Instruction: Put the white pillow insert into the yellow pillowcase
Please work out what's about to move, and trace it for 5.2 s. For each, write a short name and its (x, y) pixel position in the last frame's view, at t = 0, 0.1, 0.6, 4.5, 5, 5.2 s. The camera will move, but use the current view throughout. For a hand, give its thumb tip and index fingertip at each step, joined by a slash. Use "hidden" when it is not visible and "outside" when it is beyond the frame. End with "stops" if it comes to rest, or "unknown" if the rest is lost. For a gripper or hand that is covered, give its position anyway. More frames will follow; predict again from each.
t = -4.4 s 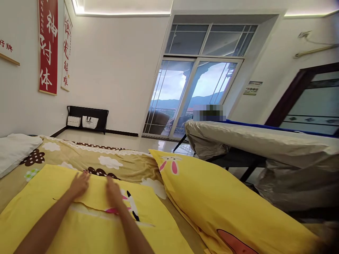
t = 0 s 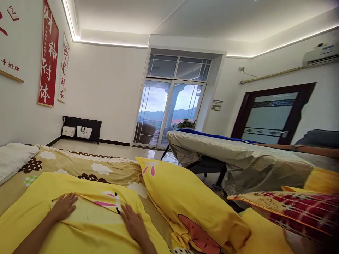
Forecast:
yellow pillowcase: (85, 219) (88, 217) (90, 197) (3, 227) stops
white pillow insert: (15, 158) (15, 158) (15, 158) (121, 198) (112, 222) (113, 215)
left hand: (75, 206)/(79, 197) (73, 202)/(77, 197) (67, 189)/(65, 182) (35, 225)/(58, 219) (57, 216)/(58, 209) (50, 228)/(53, 211)
right hand: (121, 212)/(120, 205) (130, 211)/(130, 206) (122, 197)/(121, 191) unknown

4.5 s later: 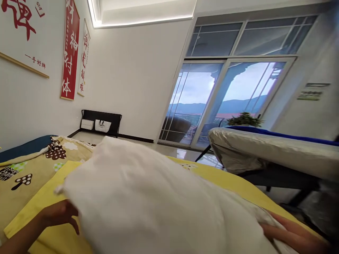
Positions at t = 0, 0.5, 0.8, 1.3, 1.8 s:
white pillow insert: (164, 205) (143, 223) (141, 214) (151, 225) (152, 231)
left hand: (67, 210)/(85, 208) (83, 205)/(83, 199) (78, 214)/(78, 199) (82, 177)/(84, 174) (95, 184)/(97, 176)

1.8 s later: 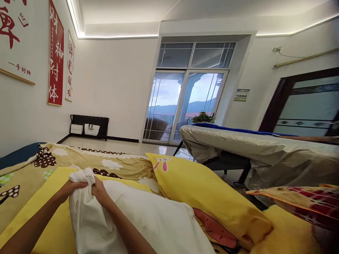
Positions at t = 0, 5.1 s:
yellow pillowcase: (56, 219) (68, 215)
white pillow insert: (138, 219) (142, 204)

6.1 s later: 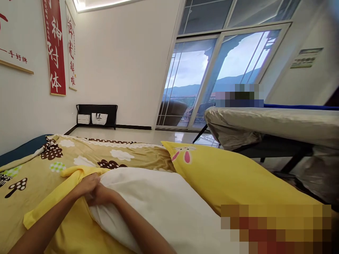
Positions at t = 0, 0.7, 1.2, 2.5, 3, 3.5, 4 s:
yellow pillowcase: (71, 219) (68, 226) (63, 220) (62, 222) (71, 228) (84, 225) (78, 218)
white pillow insert: (159, 210) (163, 215) (149, 209) (150, 217) (154, 217) (159, 208) (160, 208)
left hand: (99, 177)/(101, 176) (91, 177)/(93, 173) (93, 177)/(93, 175) (98, 183)/(99, 184) (89, 211)/(92, 210) (89, 216)/(93, 211) (105, 242)/(104, 233)
right hand: (88, 203)/(81, 189) (106, 197)/(103, 198) (96, 201)/(94, 199) (123, 181)/(125, 176) (134, 242)/(105, 219) (120, 192)/(100, 184) (114, 190)/(98, 184)

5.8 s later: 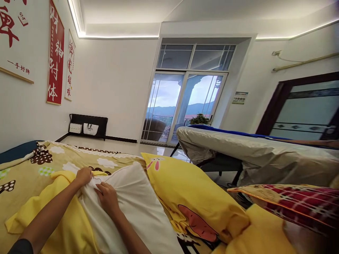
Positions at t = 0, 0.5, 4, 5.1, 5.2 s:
yellow pillowcase: (58, 215) (61, 206) (82, 174) stops
white pillow insert: (130, 212) (135, 214) (92, 217) (90, 209) (86, 218)
left hand: (91, 172)/(91, 173) (115, 174)/(114, 178) outside (54, 202)/(54, 186) (58, 217)/(58, 199)
right hand: (97, 189)/(96, 189) (93, 183)/(95, 181) (102, 234)/(84, 219) (121, 236)/(124, 188) (106, 235)/(108, 195)

